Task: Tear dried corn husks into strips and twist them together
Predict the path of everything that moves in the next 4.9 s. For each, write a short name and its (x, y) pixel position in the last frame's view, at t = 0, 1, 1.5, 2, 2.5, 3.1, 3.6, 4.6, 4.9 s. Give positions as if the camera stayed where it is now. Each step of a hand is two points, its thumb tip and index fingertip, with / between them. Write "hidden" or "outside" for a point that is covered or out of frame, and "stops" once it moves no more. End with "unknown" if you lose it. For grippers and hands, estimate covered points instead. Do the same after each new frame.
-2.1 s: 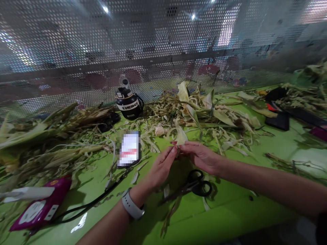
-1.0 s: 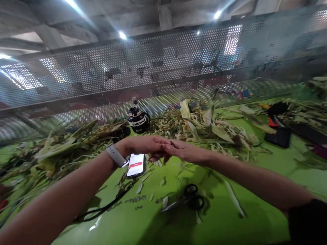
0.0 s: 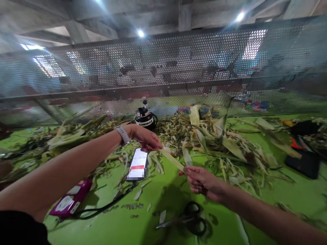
pale corn husk strip: (173, 160) (182, 144) (189, 150) (185, 152) (184, 151) (158, 142) (159, 137) (163, 137) (168, 139)
thin husk fiber: hidden hidden hidden hidden hidden hidden (219, 154) (222, 135) (190, 130)
left hand: (163, 149)/(153, 147) (171, 133)/(167, 140) (189, 156)/(191, 165) (190, 156)/(190, 157) (184, 150)/(184, 152) (160, 143)/(160, 147) (161, 139)/(162, 142) (164, 139)/(164, 141) (167, 141)/(167, 144)
right hand: (185, 169)/(181, 175) (193, 161)/(194, 163) (193, 157)/(194, 163) (189, 161)/(193, 171) (187, 165)/(188, 174) (194, 162)/(195, 163) (222, 151)/(222, 154) (218, 125)/(221, 126) (190, 127)/(193, 129)

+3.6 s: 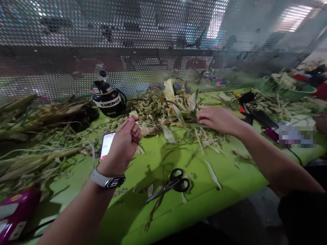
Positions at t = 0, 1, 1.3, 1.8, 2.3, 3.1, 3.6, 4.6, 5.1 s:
pale corn husk strip: (134, 115) (139, 115) (145, 117) (139, 117) (142, 118) (144, 119) (155, 127) (158, 133) (160, 130)
thin husk fiber: (197, 124) (202, 104) (170, 101) (153, 115) (156, 123) (158, 129) (160, 134) (161, 130) (161, 128)
left hand: (137, 117)/(139, 121) (141, 118)/(141, 120) (145, 119)/(146, 122) (141, 118)/(143, 121) (143, 120)/(144, 121) (144, 120)/(147, 124) (157, 129)/(158, 135) (162, 132)/(163, 141) (162, 130)/(163, 139)
right hand: (200, 121)/(199, 124) (199, 93)/(200, 95) (171, 99)/(174, 100) (151, 114)/(159, 116) (154, 123)/(160, 127) (162, 131)/(165, 136) (160, 134)/(163, 140) (161, 127)/(164, 130) (161, 126)/(164, 128)

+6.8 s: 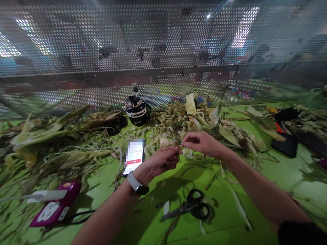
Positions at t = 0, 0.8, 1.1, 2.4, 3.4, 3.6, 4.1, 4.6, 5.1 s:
pale corn husk strip: (180, 147) hidden hidden (173, 146) (174, 144) hidden hidden hidden hidden
left hand: (181, 149)/(179, 155) (184, 157)/(181, 166) (182, 155)/(181, 160) (176, 143)/(170, 149) (171, 142)/(172, 147) (175, 146)/(176, 149) (180, 153)/(181, 155) (182, 156)/(183, 156) (182, 157)/(186, 155)
right hand: (183, 146)/(184, 148) (180, 144)/(183, 147) (178, 146)/(182, 148) (175, 151)/(177, 152) (177, 147)/(177, 151) (179, 143)/(178, 146) (179, 142)/(179, 146) (178, 146)/(183, 148) (180, 150)/(182, 151)

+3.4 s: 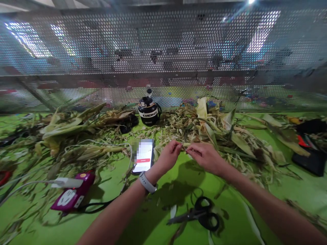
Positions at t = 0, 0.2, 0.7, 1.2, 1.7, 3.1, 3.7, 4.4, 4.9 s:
pale corn husk strip: (184, 148) hidden hidden hidden hidden (185, 150) (194, 154) (186, 147) (185, 148)
left hand: (181, 145)/(181, 150) (185, 150)/(186, 153) (190, 158)/(191, 159) (192, 160)/(192, 161) (192, 162)/(196, 160) (182, 146)/(183, 152) (193, 160)/(197, 156) (188, 149)/(185, 148) (185, 146)/(183, 145)
right hand: (187, 151)/(187, 155) (190, 148)/(188, 150) (190, 146)/(190, 150) (189, 150)/(193, 152) (189, 154)/(192, 155) (188, 154)/(188, 158) (191, 143)/(193, 148) (191, 151)/(190, 149) (185, 152)/(187, 154)

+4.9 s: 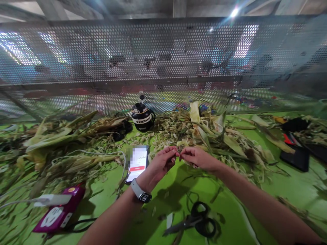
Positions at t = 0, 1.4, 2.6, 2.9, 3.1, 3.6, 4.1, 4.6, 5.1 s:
pale corn husk strip: (178, 152) (179, 152) (183, 153) (184, 153) (188, 161) (181, 169) (185, 176) (198, 190) (196, 182)
left hand: (178, 151)/(177, 150) (180, 156)/(181, 160) (181, 155)/(180, 155) (185, 155)/(184, 149) (191, 162)/(192, 159) (184, 159)/(186, 159) (186, 157)/(184, 162) (192, 172)/(193, 173) (188, 173)/(188, 169)
right hand: (179, 157)/(181, 158) (180, 157)/(184, 164) (181, 158)/(180, 159) (184, 148)/(186, 150) (184, 147)/(187, 150) (185, 144)/(184, 143) (183, 147)/(183, 146) (182, 153)/(183, 153) (192, 161)/(188, 159)

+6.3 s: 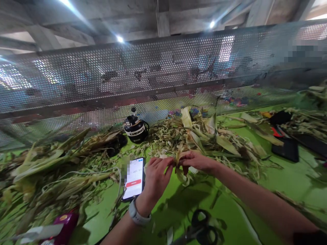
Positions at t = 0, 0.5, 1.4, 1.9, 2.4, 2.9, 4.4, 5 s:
pale corn husk strip: (179, 170) (180, 168) (177, 171) (176, 168) (179, 167) (175, 165) (171, 167) (173, 162)
left hand: (171, 163)/(174, 161) (172, 164)/(175, 161) (169, 164)/(170, 164) (170, 163)/(168, 163) (173, 163)/(170, 164) (169, 163)/(170, 164) (172, 166)/(173, 166) (166, 160)/(169, 165)
right hand: (178, 165)/(177, 169) (180, 164)/(178, 167) (173, 168)/(173, 166) (176, 166)/(176, 165) (179, 161)/(178, 162) (182, 167)/(177, 170) (176, 156)/(182, 165) (180, 149)/(182, 158)

